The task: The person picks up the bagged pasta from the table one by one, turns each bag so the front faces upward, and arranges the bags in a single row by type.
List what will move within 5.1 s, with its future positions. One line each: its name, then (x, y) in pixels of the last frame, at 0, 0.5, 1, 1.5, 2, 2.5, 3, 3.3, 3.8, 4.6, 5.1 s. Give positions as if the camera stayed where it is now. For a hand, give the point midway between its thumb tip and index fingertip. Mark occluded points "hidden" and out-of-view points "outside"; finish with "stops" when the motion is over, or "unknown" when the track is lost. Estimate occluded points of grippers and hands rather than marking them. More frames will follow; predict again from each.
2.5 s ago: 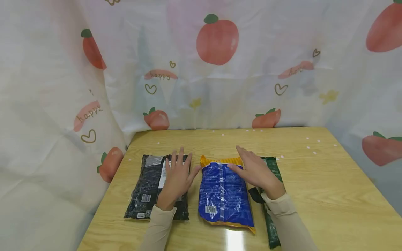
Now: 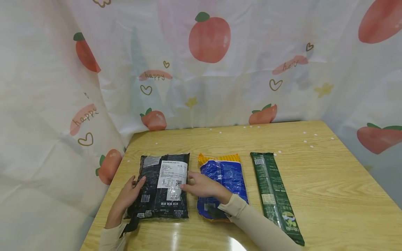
black pasta bag: (160, 186) (160, 186) (160, 186) (160, 186) (160, 186) (160, 186) (158, 185) (156, 185) (153, 182) (154, 180) (157, 180)
left hand: (147, 176) (148, 177) (149, 180) (149, 181) (150, 180) (149, 179) (147, 176) (145, 175) (144, 170) (150, 163) (154, 160)
right hand: (188, 179) (186, 178) (185, 178) (185, 182) (186, 181) (185, 182) (184, 183) (183, 183) (182, 184) (172, 170) (170, 165)

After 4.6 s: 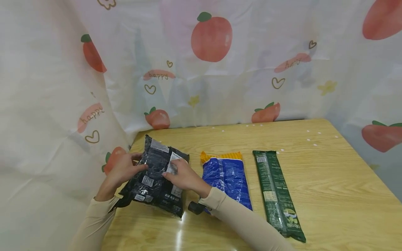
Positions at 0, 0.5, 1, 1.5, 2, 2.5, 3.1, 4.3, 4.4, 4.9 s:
black pasta bag: (157, 176) (160, 176) (163, 175) (168, 174) (173, 173) (178, 172) (181, 172) (189, 172) (190, 172) (193, 172)
left hand: (153, 160) (157, 157) (161, 156) (170, 155) (176, 154) (184, 152) (187, 156) (174, 157) (175, 161) (182, 172)
right hand: (175, 167) (173, 162) (176, 159) (182, 158) (186, 156) (192, 155) (196, 154) (207, 155) (209, 156) (214, 161)

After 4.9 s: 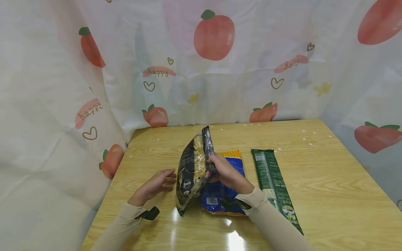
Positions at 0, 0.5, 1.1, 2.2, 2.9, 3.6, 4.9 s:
black pasta bag: (194, 170) (196, 170) (193, 172) (175, 177) (172, 178) (172, 163) (170, 148)
left hand: (182, 170) (190, 171) (187, 172) (163, 166) (162, 165) (163, 152) (162, 138)
right hand: (215, 159) (218, 154) (211, 159) (198, 163) (192, 166) (198, 151) (195, 139)

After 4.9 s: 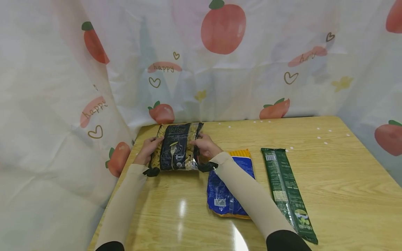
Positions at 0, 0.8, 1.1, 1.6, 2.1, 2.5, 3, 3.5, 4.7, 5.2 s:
right hand: (202, 138) (202, 137) (199, 138) (198, 141) (202, 140) (212, 137) (237, 147) (253, 156) (259, 169) (257, 172)

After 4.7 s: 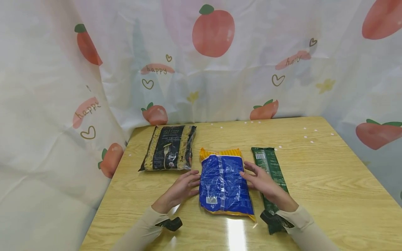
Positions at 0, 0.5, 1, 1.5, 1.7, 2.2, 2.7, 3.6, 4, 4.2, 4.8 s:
left hand: (205, 173) (206, 173) (210, 175) (211, 174) (211, 174) (207, 170) (208, 171) (203, 166) (204, 165) (206, 164) (214, 161)
right hand: (249, 167) (247, 170) (247, 171) (246, 173) (246, 173) (244, 173) (242, 174) (237, 173) (236, 169) (232, 169) (234, 164)

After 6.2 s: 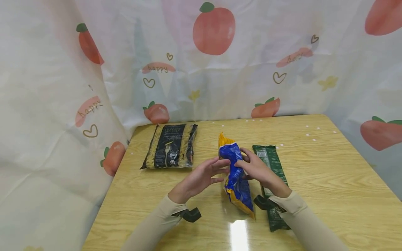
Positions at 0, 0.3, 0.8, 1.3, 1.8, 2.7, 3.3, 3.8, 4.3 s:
blue and yellow pasta bag: (236, 174) (236, 174) (239, 174) (244, 174) (248, 174) (239, 178) (243, 178) stops
left hand: (231, 159) (231, 159) (224, 160) (230, 167) (232, 168) (223, 168) (230, 167) (231, 168) (226, 165)
right hand: (243, 154) (241, 154) (251, 156) (258, 156) (265, 158) (254, 168) (257, 162) (260, 167) (264, 167)

